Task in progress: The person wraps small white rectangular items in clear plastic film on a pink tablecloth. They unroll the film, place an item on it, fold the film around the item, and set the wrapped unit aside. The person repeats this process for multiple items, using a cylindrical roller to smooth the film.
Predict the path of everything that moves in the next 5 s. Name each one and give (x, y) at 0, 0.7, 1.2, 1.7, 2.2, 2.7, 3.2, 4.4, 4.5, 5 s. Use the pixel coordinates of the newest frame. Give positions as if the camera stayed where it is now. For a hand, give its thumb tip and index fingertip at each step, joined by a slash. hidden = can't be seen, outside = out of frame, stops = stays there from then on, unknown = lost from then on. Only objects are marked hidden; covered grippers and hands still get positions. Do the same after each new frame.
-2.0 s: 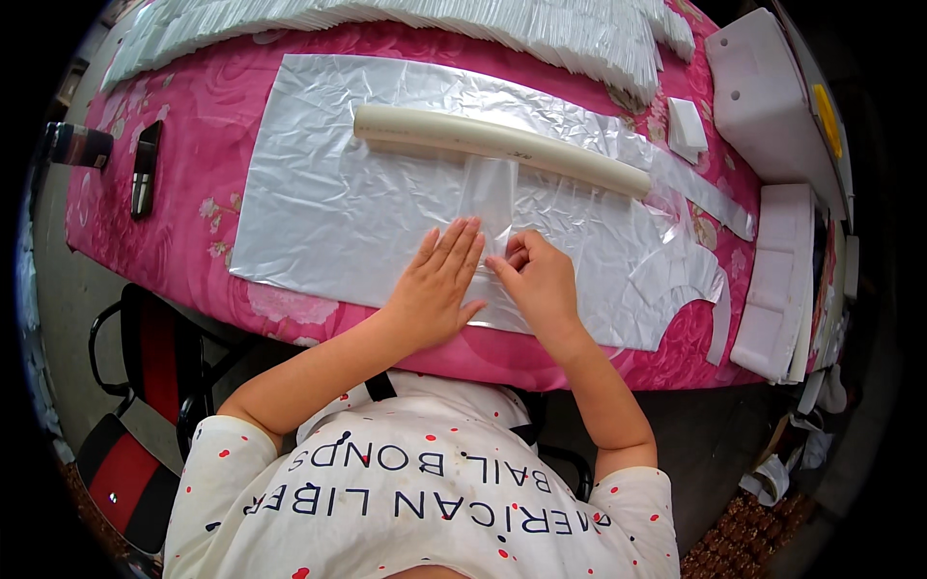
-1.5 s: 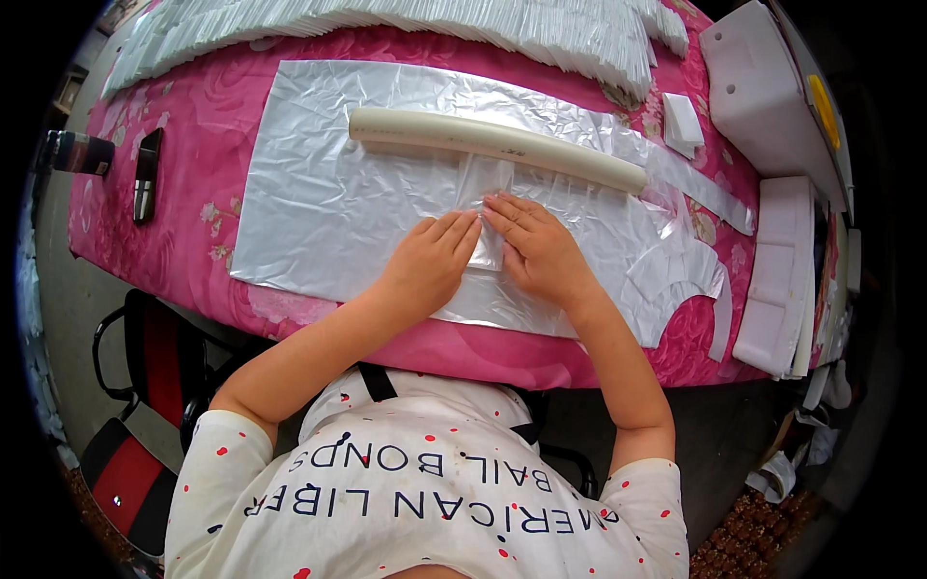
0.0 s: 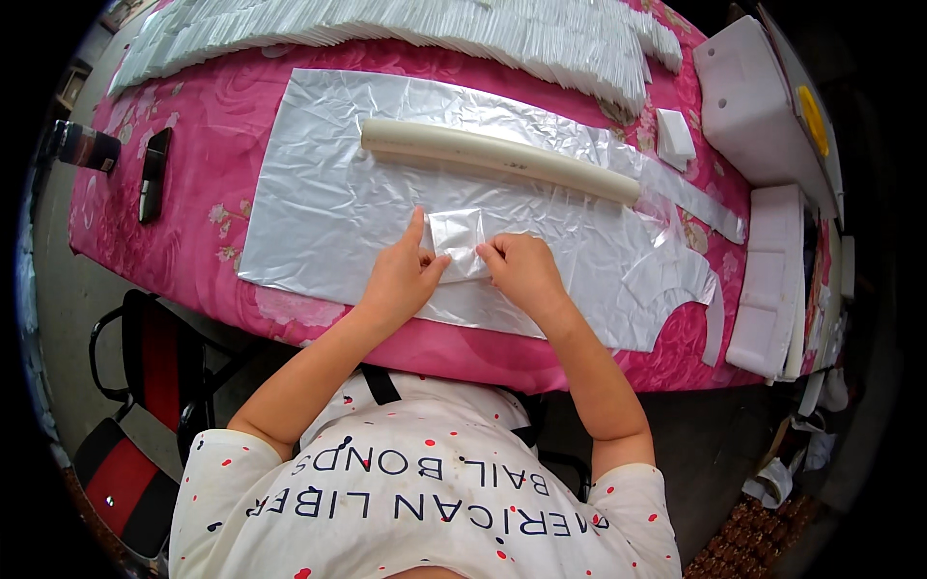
cream cylindrical roller tube: (504, 155) (504, 155) (504, 155) (504, 155) (504, 155) (504, 155) (504, 155) (484, 178) (459, 198) (507, 232)
white plastic film apron: (458, 245) (467, 246) (460, 244) (331, 322) (402, 346) (417, 321) (434, 305) hidden hidden hidden
white plastic film apron: (427, 195) (427, 195) (427, 195) (427, 195) (427, 195) (427, 195) (427, 195) (427, 195) (427, 195) (531, 225)
left hand: (446, 260)/(415, 211) (488, 300)/(462, 215) (444, 314)/(421, 241) (346, 358)/(357, 362) (377, 361)/(391, 343) (397, 344)/(401, 325) (409, 327)/(408, 324) (433, 300)/(434, 263) (448, 289)/(447, 233) (519, 322)/(529, 243)
right hand: (479, 249)/(490, 264) (479, 256)/(488, 266) (484, 262)/(493, 242) (322, 344)/(324, 290) (415, 338)/(399, 309) (448, 324)/(441, 313) (461, 311)/(452, 287) (558, 234)/(569, 206) (529, 282)/(538, 248) (681, 237)/(693, 226)

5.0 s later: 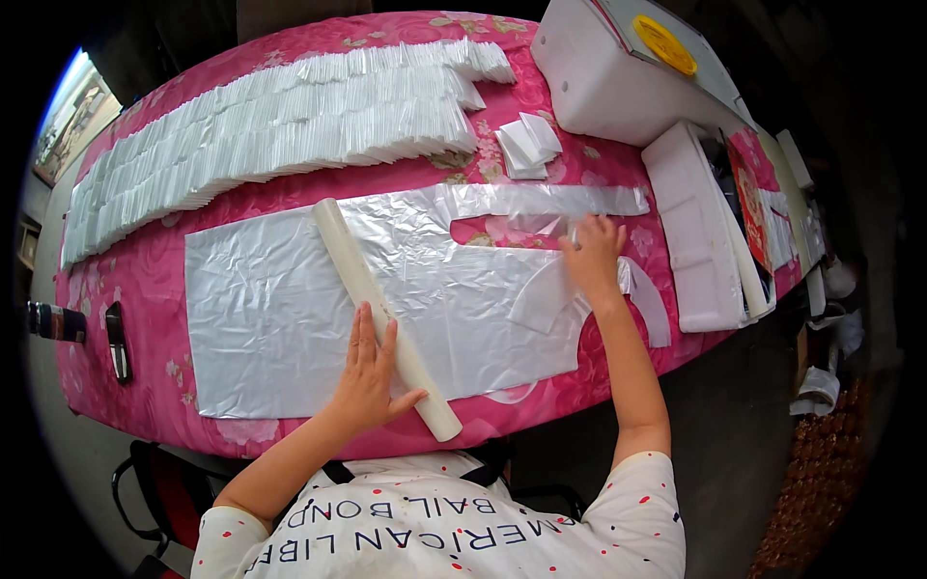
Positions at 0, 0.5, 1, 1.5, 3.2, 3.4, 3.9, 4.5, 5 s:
cream cylindrical roller tube: (381, 318) (406, 325) (408, 325) (428, 330) (432, 329) (445, 331) stops
white plastic film apron: (406, 301) (420, 302) (425, 300) (436, 299) (381, 299) (381, 299) (381, 299) (395, 291) (373, 292)
left hand: (424, 391)/(398, 322) (443, 402)/(420, 327) (447, 396)/(424, 325) (460, 400)/(446, 337) (263, 336)/(265, 306) (404, 346)/(404, 305) (427, 351)/(419, 304) stops
right hand: (573, 239)/(584, 221) (504, 328)/(511, 290) (659, 298)/(673, 280) (575, 301)/(589, 270) (444, 445)/(469, 435) (455, 447)/(476, 436) (443, 348)/(459, 349) (555, 173)/(545, 159) (570, 112)/(552, 91)

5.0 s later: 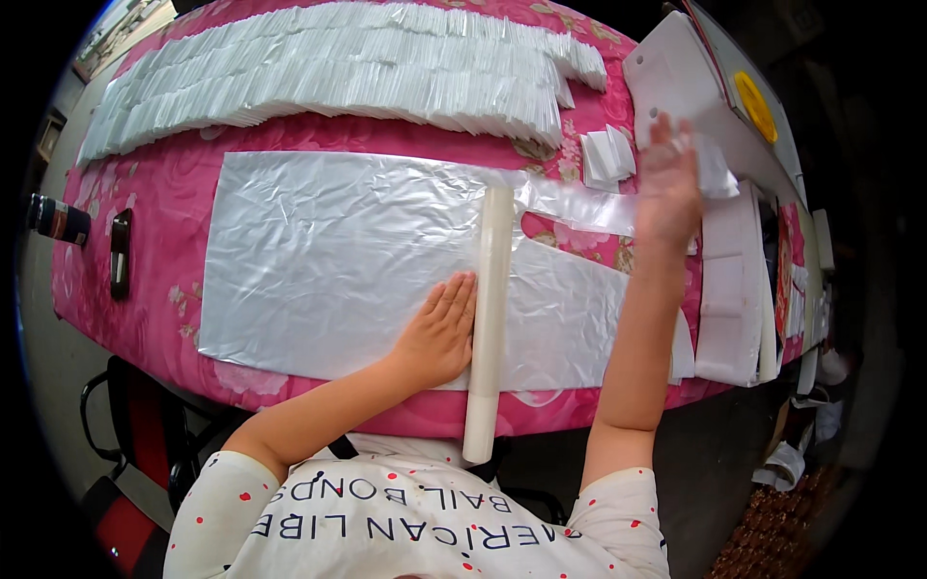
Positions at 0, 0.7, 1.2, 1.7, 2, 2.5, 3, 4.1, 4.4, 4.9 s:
cream cylindrical roller tube: (490, 321) (490, 321) (490, 321) (490, 321) (492, 325) (301, 306) (236, 282) (343, 324) (347, 349) (343, 363)
white plastic film apron: (435, 263) (385, 259) (438, 259) (436, 262) (465, 272) (324, 278) (256, 267) (356, 300) (360, 332) (354, 342)
left hand: (470, 336)/(473, 289) (478, 337)/(482, 295) (476, 335)/(479, 290) (476, 336)/(478, 289) (465, 331)/(467, 276) (213, 370)/(215, 324) (265, 399)/(216, 358) (315, 381)/(329, 386) (317, 416)/(323, 420) (308, 435)/(322, 426)
right hand: (681, 150)/(666, 123) (402, 258)/(368, 205) (564, 193)/(610, 173) (674, 266)/(697, 261) (496, 369)/(498, 316) (312, 383)/(294, 342) (218, 291)/(208, 246) (334, 283)/(352, 271) (451, 209)/(451, 201) (431, 238)/(430, 243)

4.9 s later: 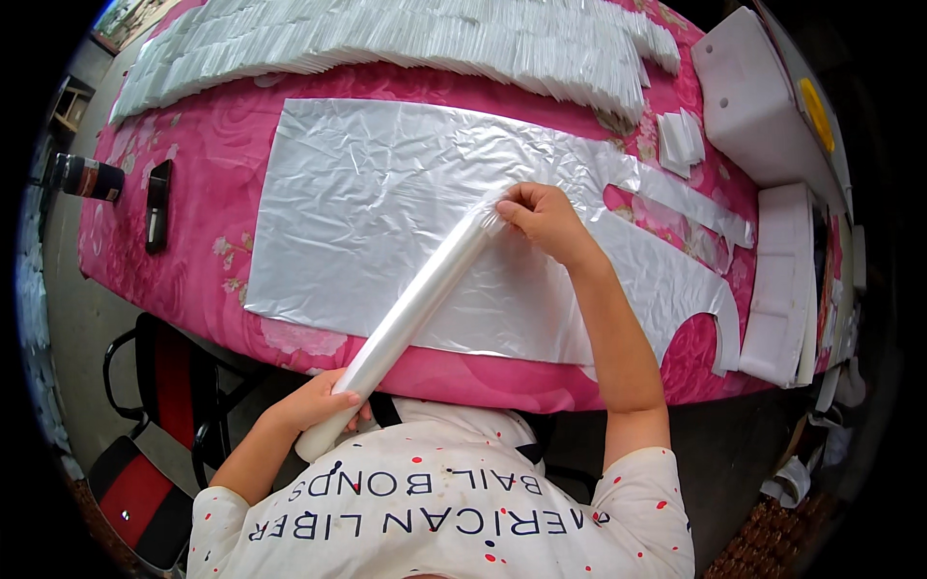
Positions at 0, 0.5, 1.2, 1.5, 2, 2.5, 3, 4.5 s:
cream cylindrical roller tube: (401, 326) (416, 395) (478, 272) (474, 293) (588, 226) (499, 225) (505, 176) (505, 176)
white plastic film apron: (416, 304) (551, 260) (521, 241) (521, 233) (507, 253) (489, 269) (486, 281) (500, 249)
left hand: (362, 401)/(374, 391) (342, 431)/(354, 401) (471, 404)/(502, 348) (471, 409)/(505, 353) (475, 401)/(506, 352) (478, 405)/(508, 369) (448, 391)/(469, 379) (484, 312)/(492, 266)
right hand: (508, 200)/(505, 205) (635, 185)/(630, 187) (571, 176)/(592, 150) (507, 323)/(505, 287) (614, 296)/(626, 265) (542, 249)/(534, 214) (520, 317)/(485, 290) (508, 292)/(507, 254)

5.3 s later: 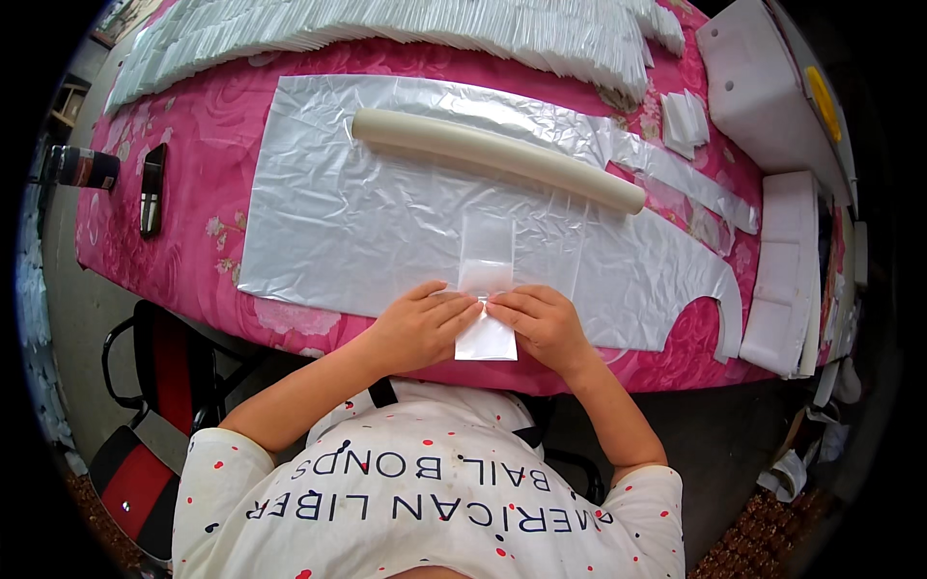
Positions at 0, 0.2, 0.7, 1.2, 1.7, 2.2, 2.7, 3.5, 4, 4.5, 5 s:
white plastic film apron: (485, 289) (487, 273) (489, 254) (497, 248) (502, 253) (490, 251) (372, 356) (643, 151) (670, 114) hidden hidden
small stack of folded white plastic packets: (684, 123) (684, 123) (684, 123) (684, 123) (684, 123) (684, 123) (684, 123) (684, 123) (667, 121) (693, 121) (557, 284)
left hand: (447, 329)/(482, 304) (457, 313)/(473, 275) (464, 267)/(442, 204) (519, 298)/(509, 232) (520, 309)/(499, 221) (492, 312)/(462, 231) (355, 360)/(365, 361) (547, 255)/(566, 204) (675, 126)/(653, 122) (686, 133)/(676, 126) (562, 322)/(552, 212)
right hand: (507, 320)/(495, 305) (508, 301)/(504, 292) (506, 261)/(509, 274) (512, 258)/(513, 275) (505, 275)/(518, 281) (505, 277)/(516, 252) (353, 328)/(356, 276) (660, 158)/(658, 154) (680, 119)/(686, 117) (682, 136)/(688, 124) (539, 305)/(585, 238)

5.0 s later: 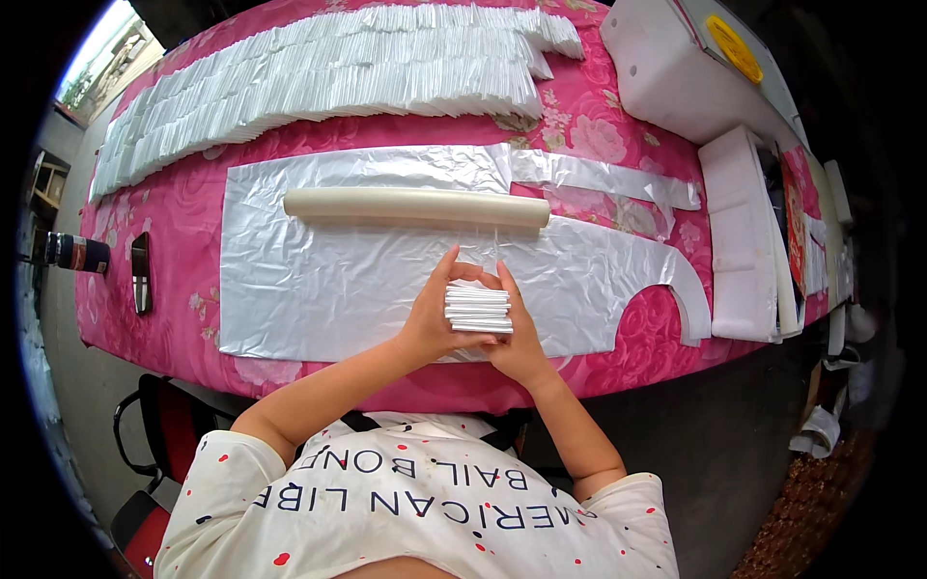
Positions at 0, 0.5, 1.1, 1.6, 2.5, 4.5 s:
small stack of folded white plastic packets: (478, 308) (475, 295) (419, 375) (391, 319) (600, 57) (551, 64)
left hand: (494, 342)/(460, 245) (484, 322)/(466, 265) (408, 404)/(445, 326) (406, 340)/(385, 281) (397, 376)/(368, 285) (402, 360)/(373, 286)
right hand: (471, 330)/(501, 261) (468, 319)/(479, 280) (421, 365)/(385, 349) (408, 361)/(419, 278) (607, 83)/(619, 75) (569, 124)/(580, 103)

